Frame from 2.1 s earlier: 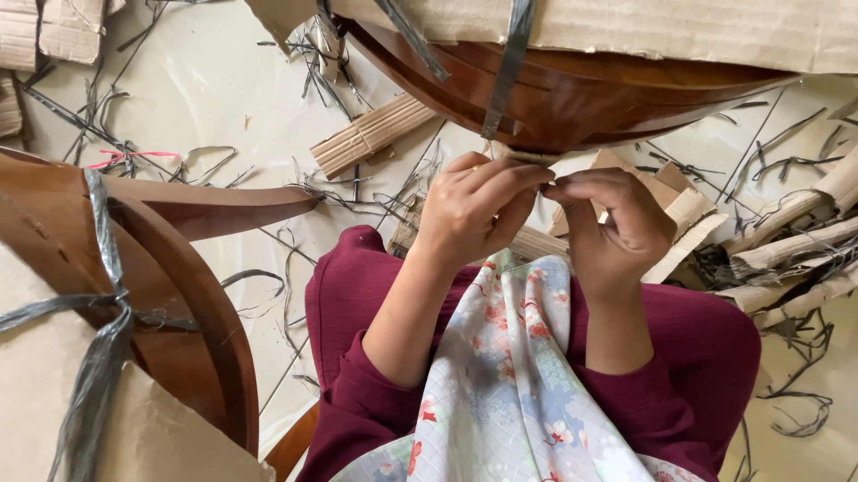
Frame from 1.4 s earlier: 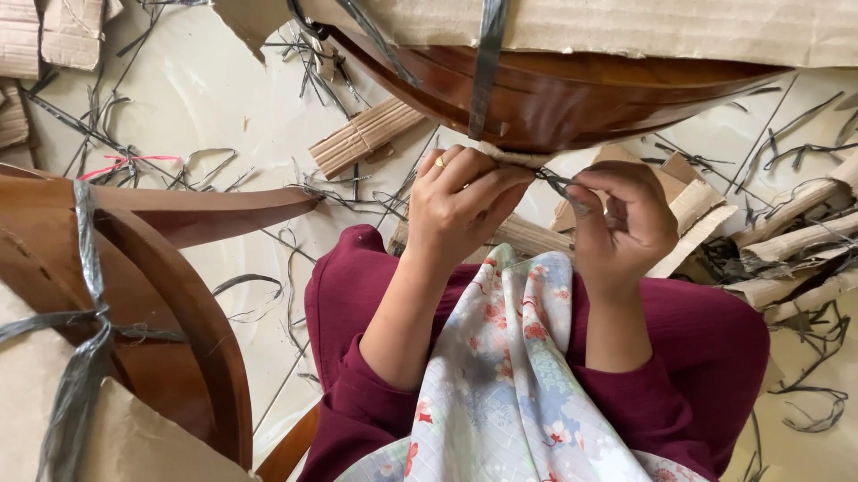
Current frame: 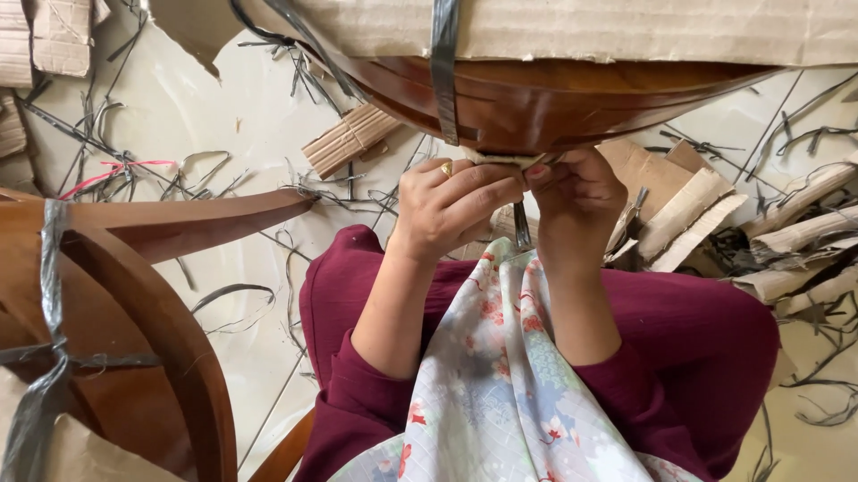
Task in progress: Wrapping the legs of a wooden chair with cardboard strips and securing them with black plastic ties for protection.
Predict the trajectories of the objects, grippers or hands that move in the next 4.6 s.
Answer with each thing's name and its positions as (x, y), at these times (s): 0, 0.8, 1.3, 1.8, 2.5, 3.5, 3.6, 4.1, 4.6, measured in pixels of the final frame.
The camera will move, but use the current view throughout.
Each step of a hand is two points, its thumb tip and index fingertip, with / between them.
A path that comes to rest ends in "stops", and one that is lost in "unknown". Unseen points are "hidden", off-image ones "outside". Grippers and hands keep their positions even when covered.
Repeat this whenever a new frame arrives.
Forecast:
black plastic tie: (523, 171) (512, 168) (525, 174) (509, 174) (514, 185) (515, 182) (515, 181) (513, 182) (543, 180)
left hand: (490, 194)/(527, 187) (500, 180)/(516, 177) (511, 190)/(491, 163) (505, 191)/(476, 191) (497, 187)/(481, 203) (495, 188)/(496, 206) (493, 188)/(489, 207) (476, 182)/(460, 226) (540, 248)/(539, 247)
right hand: (531, 161)/(538, 164) (513, 188)/(516, 196) (539, 168)/(541, 176) (533, 182)/(516, 183) (525, 186)/(527, 187) (534, 177)/(534, 183) (537, 170)/(531, 182) (571, 155)/(555, 175) (601, 236)/(610, 218)

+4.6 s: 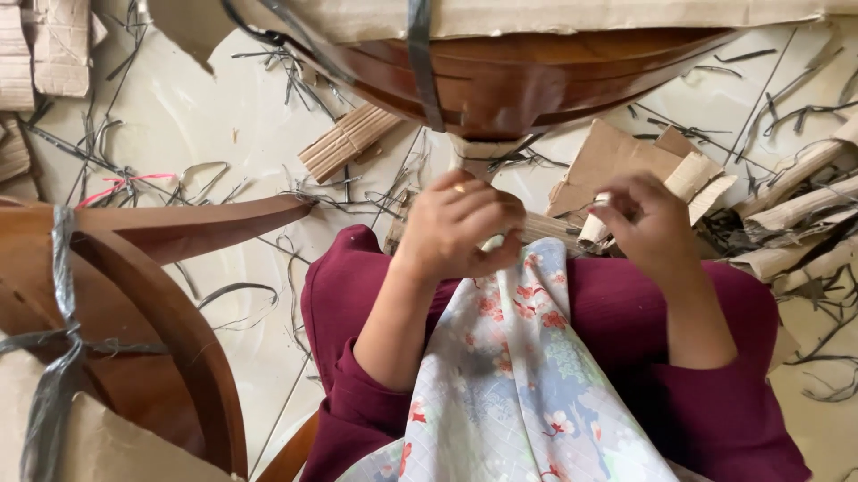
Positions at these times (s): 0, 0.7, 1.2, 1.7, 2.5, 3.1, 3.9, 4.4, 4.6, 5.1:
black plastic tie: hidden hidden hidden hidden hidden (704, 274) (723, 274) (712, 286) (639, 301) (556, 306)
left hand: (519, 222)/(518, 221) (534, 275)/(534, 250) (565, 268)/(575, 264) (604, 289)/(626, 290) (710, 316)/(671, 321) (691, 324)/(671, 332) (691, 331)/(657, 334) (642, 333)/(622, 329) (608, 299)/(602, 291) (531, 279)/(522, 276)
right hand: (588, 214)/(595, 196) (586, 261)/(588, 253) (677, 245)/(698, 242) (706, 287)/(705, 285) (702, 268)/(701, 262) (692, 274)/(707, 265) (709, 267)/(714, 258) (686, 306)/(686, 299) (646, 327)/(636, 321) (579, 310)/(578, 282)

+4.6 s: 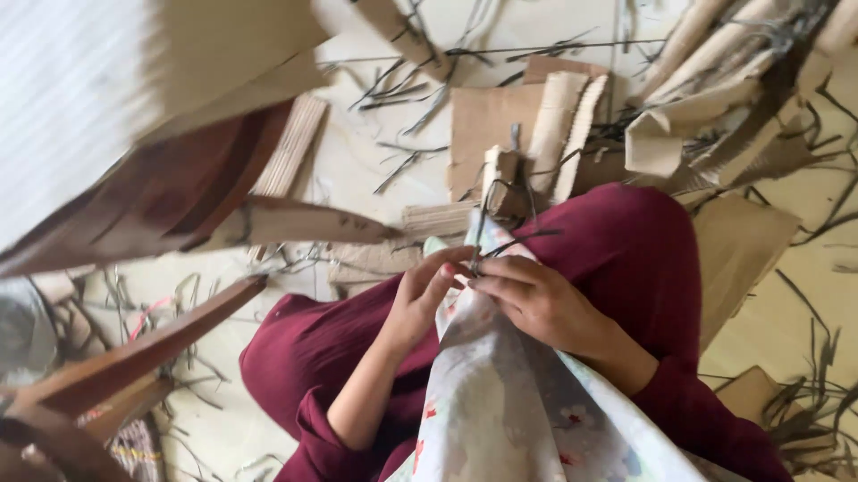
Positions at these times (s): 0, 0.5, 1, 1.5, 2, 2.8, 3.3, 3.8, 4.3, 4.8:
black plastic tie: (485, 252) (415, 293) (321, 292) (397, 210) (333, 208) (274, 272) (259, 286) (253, 285) (289, 274) (258, 294)
left hand: (452, 265)/(472, 251) (378, 280)/(382, 278) (286, 279)/(287, 272) (350, 320)/(332, 299) (219, 239)/(282, 207) (269, 277)/(260, 272) (253, 280)/(258, 279) (226, 285)/(203, 275) (283, 272)/(298, 270) (217, 284)/(258, 291)
right hand: (489, 278)/(470, 279) (438, 286)/(417, 263) (347, 299)/(341, 296) (407, 217)/(404, 208) (356, 179)/(362, 192) (290, 286)/(289, 288) (260, 281)/(257, 285) (277, 275)/(274, 278) (282, 273)/(284, 275) (266, 303)/(291, 304)

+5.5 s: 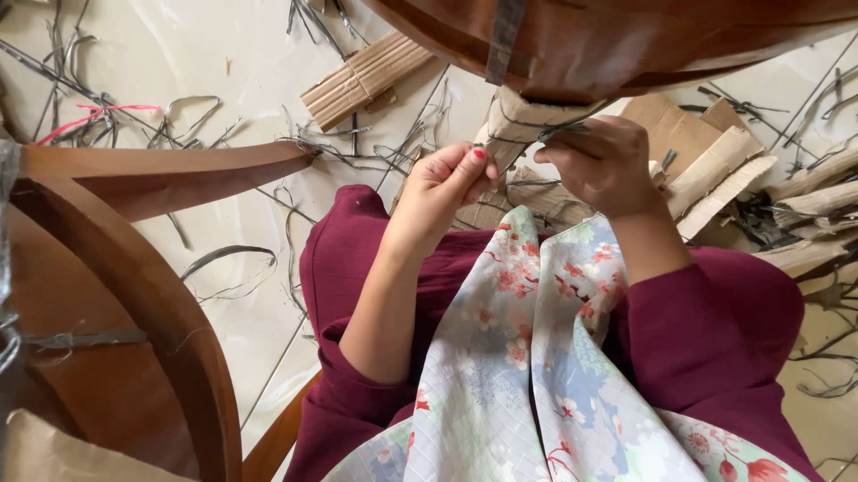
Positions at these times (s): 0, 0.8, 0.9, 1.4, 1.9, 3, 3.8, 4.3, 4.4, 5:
black plastic tie: (526, 150) (540, 145) (539, 146) (538, 154) (540, 155) (539, 168) (533, 153) (530, 153) (531, 154) (524, 149)
left hand: (482, 146)/(496, 171) (533, 172)/(543, 171) (530, 164)/(540, 167) (535, 164)/(545, 159) (536, 164)/(546, 163) (505, 184)/(513, 163) (526, 159)/(519, 148) (520, 157)/(508, 161) (522, 157)/(504, 164) (503, 167)/(500, 168)
right hand: (539, 143)/(543, 147) (552, 133)/(540, 142) (555, 137)/(546, 146) (541, 182)/(543, 195) (563, 161)/(541, 165) (561, 167)/(541, 165) (534, 157)/(534, 157) (536, 153)/(534, 159) (535, 154)/(533, 160) (566, 118)/(561, 124)

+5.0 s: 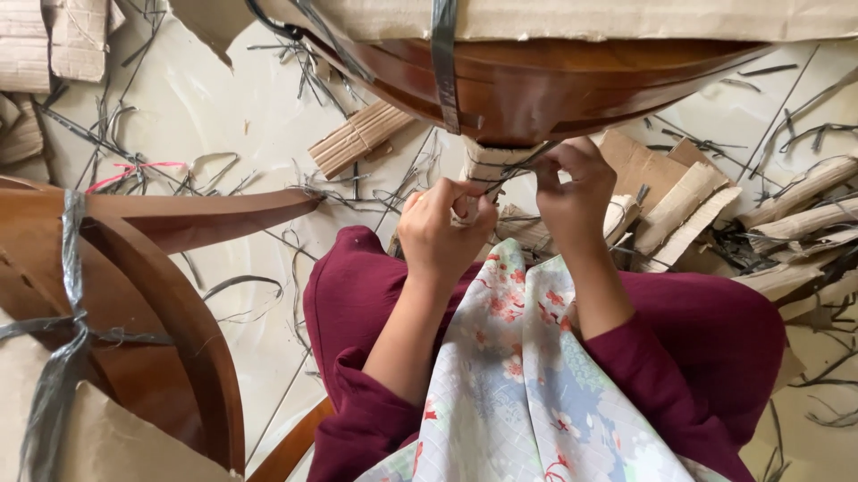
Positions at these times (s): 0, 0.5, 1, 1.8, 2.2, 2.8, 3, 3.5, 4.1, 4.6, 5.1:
black plastic tie: hidden hidden hidden hidden (635, 237) (649, 199) (674, 216) (599, 251) (593, 218) (559, 168) (536, 161)
left hand: (481, 197)/(476, 197) (490, 271)/(481, 249) (516, 276)/(500, 259) (535, 284)/(545, 254) (558, 329)/(568, 306) (538, 305)/(561, 295) (553, 275)/(593, 251) (603, 252)/(597, 262) (501, 247)/(511, 246) (453, 177)/(454, 163) (467, 131)/(462, 131)
right hand: (537, 152)/(534, 158) (583, 286)/(583, 273) (570, 276)/(570, 260) (670, 268)/(662, 253) (641, 248)/(636, 243) (643, 207)/(625, 219) (652, 234)/(637, 245) (595, 273)/(594, 283) (654, 215)/(643, 211) (587, 172)/(576, 167) (561, 152)/(554, 144)

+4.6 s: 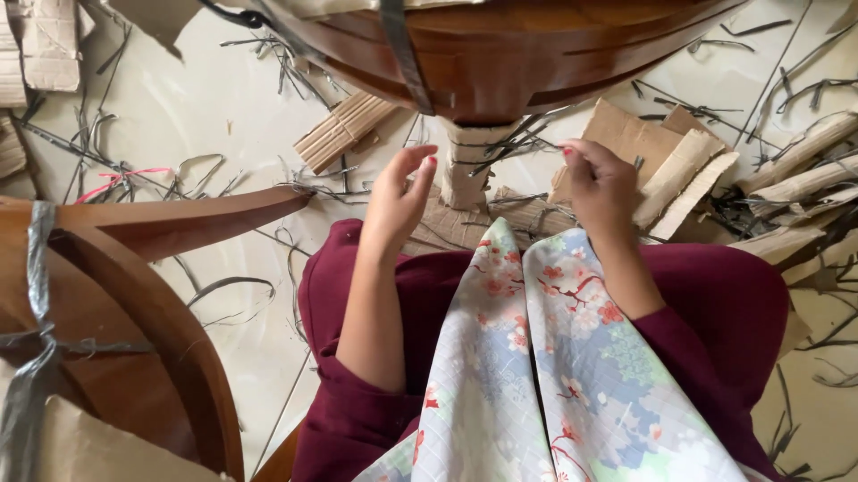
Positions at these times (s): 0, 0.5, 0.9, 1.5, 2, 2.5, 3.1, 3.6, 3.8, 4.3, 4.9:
black plastic tie: (539, 147) (517, 142) (490, 162) (472, 188) (466, 206) (461, 204) (464, 198) (459, 196) (468, 197) (464, 198) (478, 178)
left hand: (433, 162)/(434, 149) (444, 116)/(442, 117) (449, 133)/(455, 126) (420, 208)/(424, 205) (445, 208)/(467, 205) (459, 211)/(465, 207) (455, 197)/(459, 187) (461, 199)/(468, 196) (462, 197)/(470, 197) (406, 190)/(422, 189) (467, 181)/(470, 189)
right hand: (567, 150)/(556, 145) (541, 132)/(534, 124) (493, 149)/(496, 183) (488, 188)/(482, 187) (475, 217)/(473, 223) (465, 209)/(462, 199) (470, 203)/(456, 207) (468, 204)/(463, 204) (479, 202)/(473, 202) (486, 190)/(484, 194) (495, 170)/(493, 170)

